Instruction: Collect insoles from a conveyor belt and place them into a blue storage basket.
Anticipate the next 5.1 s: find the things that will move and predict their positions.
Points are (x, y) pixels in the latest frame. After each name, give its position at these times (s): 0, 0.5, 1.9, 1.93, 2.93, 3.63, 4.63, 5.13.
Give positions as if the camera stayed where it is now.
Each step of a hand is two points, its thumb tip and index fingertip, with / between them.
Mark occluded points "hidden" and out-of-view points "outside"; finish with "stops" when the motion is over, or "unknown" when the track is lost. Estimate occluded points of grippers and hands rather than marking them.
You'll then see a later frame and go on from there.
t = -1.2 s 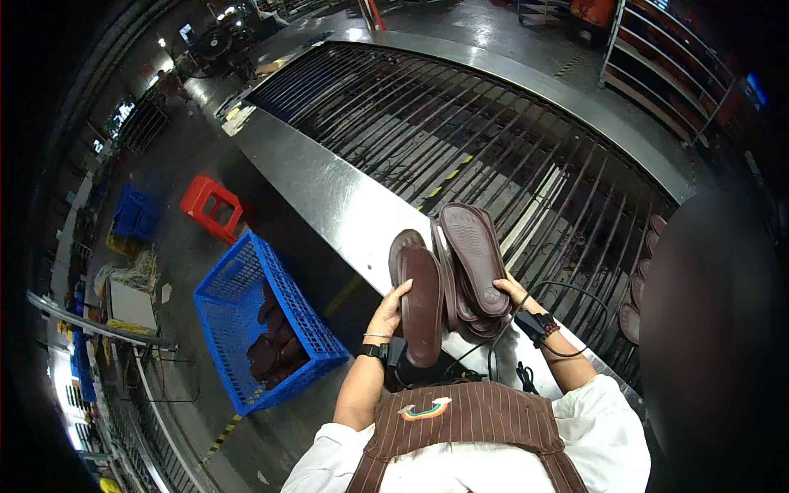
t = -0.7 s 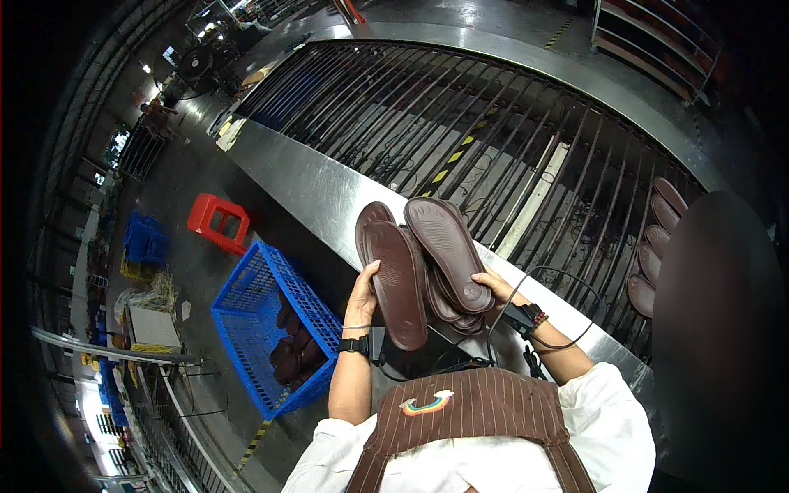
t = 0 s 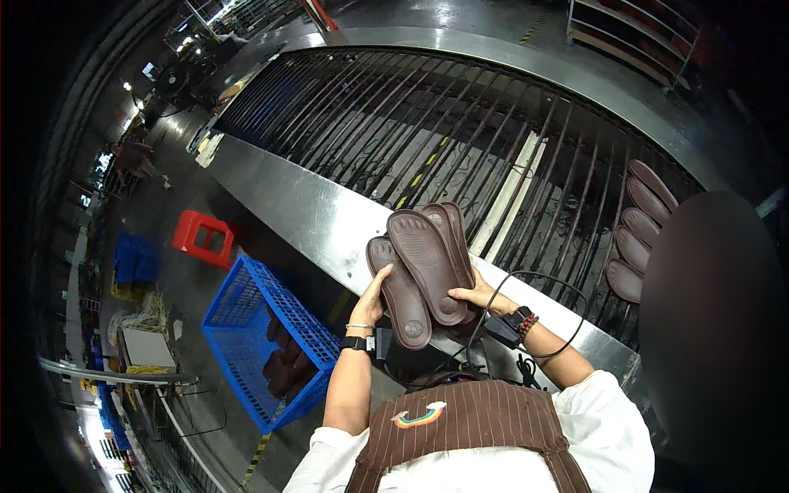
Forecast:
stack of brown insoles: (399, 296) (407, 300) (239, 387) (239, 381) (272, 374) stops
stack of brown insoles: (434, 263) (446, 268) (254, 323) (256, 322) (281, 304) stops
left hand: (389, 268)/(397, 268) (389, 283)/(400, 280) (224, 395)/(233, 389) (225, 390)/(234, 384) (266, 375)/(272, 377) (283, 378)/(291, 380) (234, 397)/(242, 399) (235, 375)/(232, 372)
right hand: (450, 294)/(461, 264) (455, 294)/(458, 267) (238, 317)/(247, 309) (240, 317)/(249, 308) (263, 354)/(262, 352) (276, 322)/(273, 309) (250, 247)/(254, 241) (333, 331)/(333, 327)

